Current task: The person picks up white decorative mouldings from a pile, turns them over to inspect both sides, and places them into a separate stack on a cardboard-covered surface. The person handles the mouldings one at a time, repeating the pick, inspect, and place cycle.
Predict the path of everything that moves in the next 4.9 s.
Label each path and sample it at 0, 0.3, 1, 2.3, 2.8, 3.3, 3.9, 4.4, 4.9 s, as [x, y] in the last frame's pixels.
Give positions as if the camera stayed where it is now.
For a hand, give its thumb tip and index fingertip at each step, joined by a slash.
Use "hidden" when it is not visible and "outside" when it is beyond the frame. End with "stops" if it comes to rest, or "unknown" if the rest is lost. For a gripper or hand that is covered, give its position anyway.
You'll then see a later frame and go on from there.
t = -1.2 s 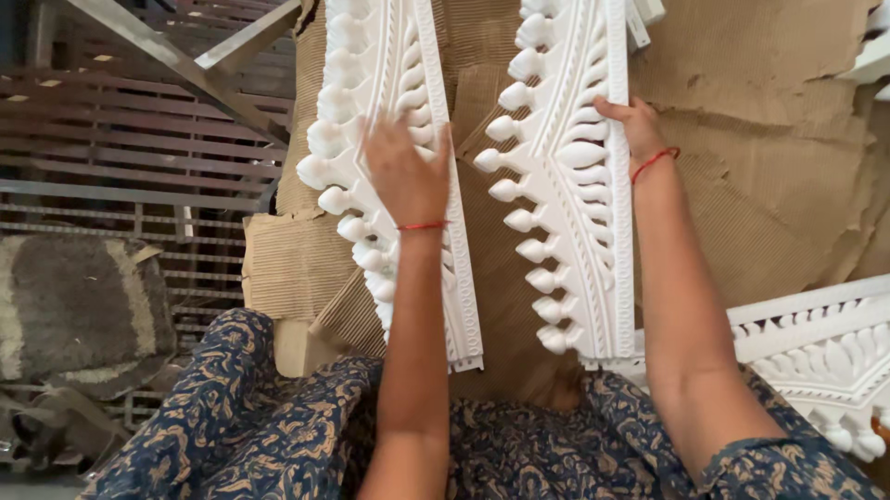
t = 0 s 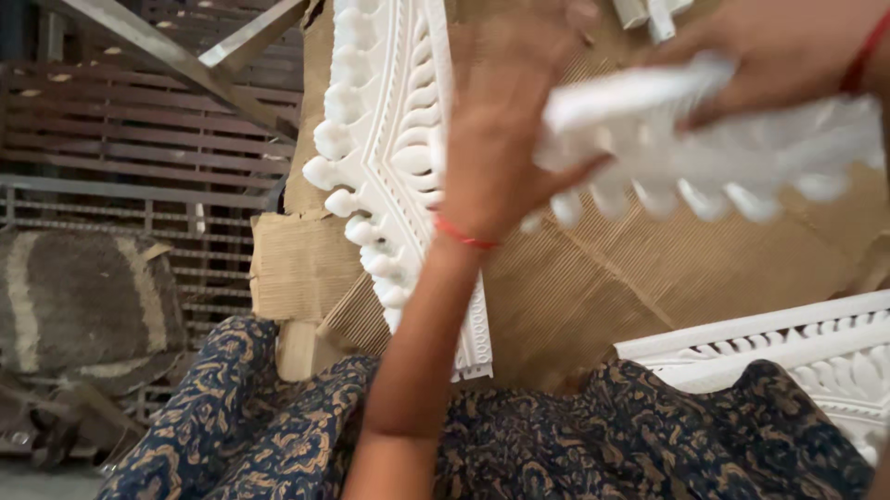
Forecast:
white carved moulding: [709, 139] [721, 248] [573, 180] [551, 159] [515, 180] [508, 182] [511, 196] [572, 161] [572, 161]
left hand: [599, 158]/[549, 58] [704, 234]/[676, 156] [531, 217]/[537, 212] [507, 215]/[452, 198] [347, 119]/[269, 115] [333, 124]/[305, 134] [337, 130]/[301, 119] [479, 162]/[444, 112] [541, 278]/[542, 226]
right hand: [679, 133]/[644, 81] [709, 164]/[679, 117] [597, 184]/[604, 191] [534, 202]/[539, 199] [508, 205]/[520, 205] [504, 215]/[538, 222] [528, 230]/[558, 234] [665, 230]/[687, 217] unknown

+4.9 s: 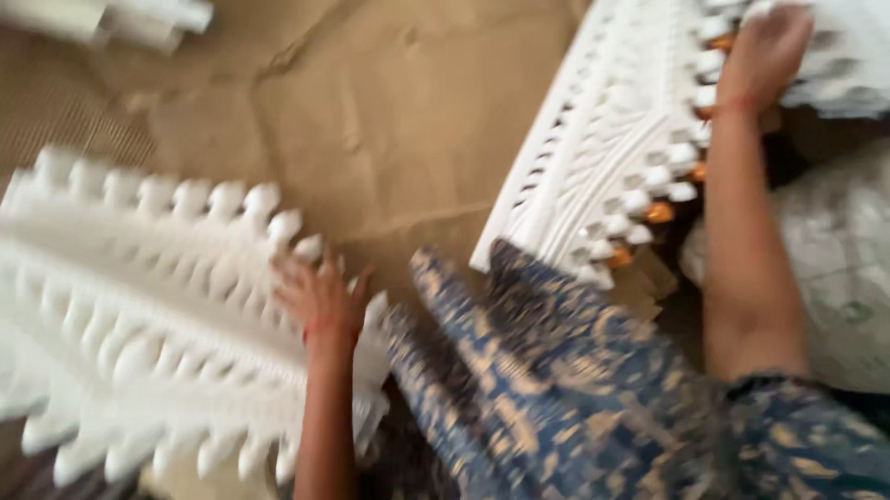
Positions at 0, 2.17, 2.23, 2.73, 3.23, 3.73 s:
bunch of white mouldings with orange tips: [619, 125] [409, 220] [406, 213] [412, 227] [363, 48] [358, 66]
left hand: [371, 272]/[327, 238] [273, 344]/[243, 326] [264, 366]/[232, 339] [295, 432]/[271, 432] [408, 227]/[396, 225] [430, 230]/[397, 222]

